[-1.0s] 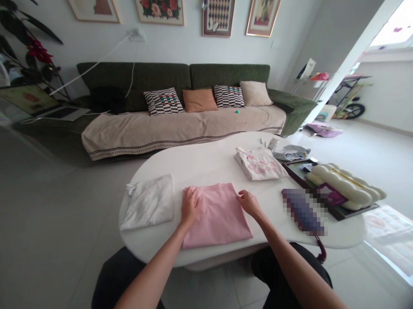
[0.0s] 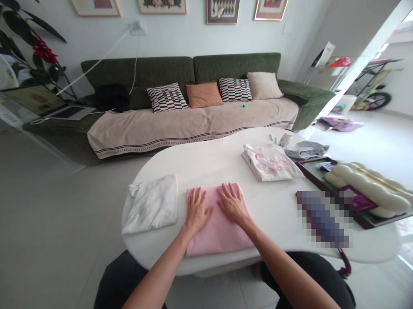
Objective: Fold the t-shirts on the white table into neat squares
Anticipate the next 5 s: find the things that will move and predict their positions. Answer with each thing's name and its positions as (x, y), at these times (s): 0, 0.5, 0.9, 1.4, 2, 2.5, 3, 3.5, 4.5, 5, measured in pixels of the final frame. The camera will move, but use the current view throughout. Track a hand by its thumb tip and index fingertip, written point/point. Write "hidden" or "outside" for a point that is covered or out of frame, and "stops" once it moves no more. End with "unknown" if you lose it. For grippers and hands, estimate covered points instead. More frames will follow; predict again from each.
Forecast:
pink t-shirt: (218, 220) (218, 220) (218, 220) (218, 220) (218, 220) (221, 239) (221, 226) (221, 210) (245, 195) (275, 159)
right hand: (221, 199)/(220, 188) (216, 202)/(220, 187) (217, 216)/(225, 198) unknown

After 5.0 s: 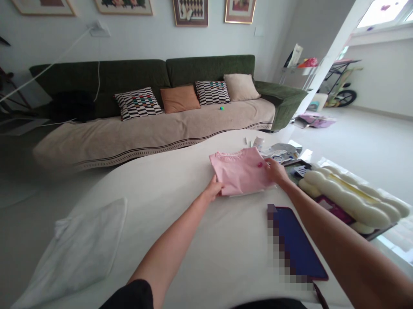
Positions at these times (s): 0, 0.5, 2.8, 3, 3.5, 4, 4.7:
light grey t-shirt with blue lettering: (81, 247) (81, 247) outside outside (122, 256) (135, 249) (157, 258)
left hand: (226, 185)/(222, 174) (193, 215)/(194, 207) unknown
right hand: (265, 164)/(263, 161) (233, 184)/(234, 172) unknown

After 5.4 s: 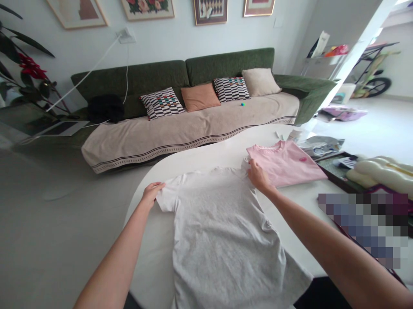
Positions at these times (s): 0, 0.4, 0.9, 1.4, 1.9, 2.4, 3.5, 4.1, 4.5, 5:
light grey t-shirt with blue lettering: (223, 232) (221, 231) (221, 222) (220, 224) (224, 221) (224, 221) (224, 221) (223, 217) (222, 218) (221, 222)
left hand: (166, 185)/(163, 184) (197, 189)/(194, 181) (196, 183)/(189, 173) (204, 230)/(199, 210) (210, 251)/(205, 224) (214, 262)/(205, 235) (200, 180)/(194, 172) (227, 174)/(226, 165) (216, 173)/(214, 162) (166, 203)/(160, 195)
right hand: (251, 170)/(249, 164) (227, 182)/(229, 174) (226, 176)/(230, 166) (238, 219)/(242, 202) (241, 238)/(241, 213) (243, 261)/(241, 232) (200, 288)/(192, 257) (251, 222)/(252, 204) (258, 224)/(260, 204) outside/(180, 286)

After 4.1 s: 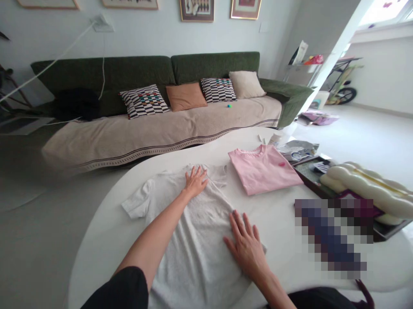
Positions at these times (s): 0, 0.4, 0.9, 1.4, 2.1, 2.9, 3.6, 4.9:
light grey t-shirt with blue lettering: (197, 232) (196, 233) (197, 235) (195, 247) (213, 238) (212, 237) (218, 239) (203, 244)
left hand: (206, 181)/(206, 171) (195, 179)/(193, 168) (135, 216)/(129, 207) (123, 224)/(124, 222) (170, 182)/(167, 177) (179, 206)/(176, 194) (220, 175)/(216, 172) (197, 186)/(191, 177)
right hand: (227, 235)/(229, 215) (234, 237)/(238, 215) outside outside (223, 291)/(221, 275) outside (259, 239)/(259, 241) (226, 260)/(217, 236)

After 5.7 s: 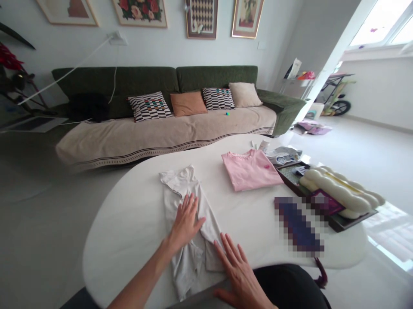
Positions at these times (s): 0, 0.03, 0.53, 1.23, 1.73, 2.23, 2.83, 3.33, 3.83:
light grey t-shirt with blue lettering: (190, 225) (190, 225) (190, 237) (184, 280) (191, 243) (189, 246) (189, 246) (189, 246) (190, 266)
left hand: (204, 217)/(199, 197) (203, 230)/(198, 207) outside/(200, 281) (169, 254)/(179, 236) (170, 212)/(168, 203) (189, 226)/(188, 211) (186, 244)/(188, 223) (189, 263)/(192, 241) (221, 305)/(224, 264)
right hand: (219, 293)/(215, 243) (219, 292)/(215, 242) (233, 299)/(209, 273) (215, 242)/(215, 242) (211, 211)/(210, 205) (193, 222)/(193, 207) (195, 244)/(194, 224) (197, 261)/(195, 239) outside/(219, 308)

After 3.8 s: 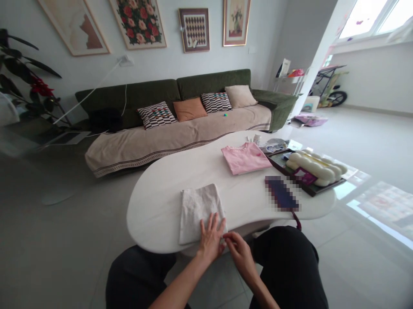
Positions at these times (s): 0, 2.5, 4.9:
pink t-shirt: (245, 158) (245, 158) (143, 223)
light grey t-shirt with blue lettering: (201, 214) (224, 199) hidden
left hand: (224, 243)/(225, 220) (204, 207)/(205, 203) unknown
right hand: (227, 240)/(222, 239) (245, 200)/(238, 200) (166, 210)/(167, 196)

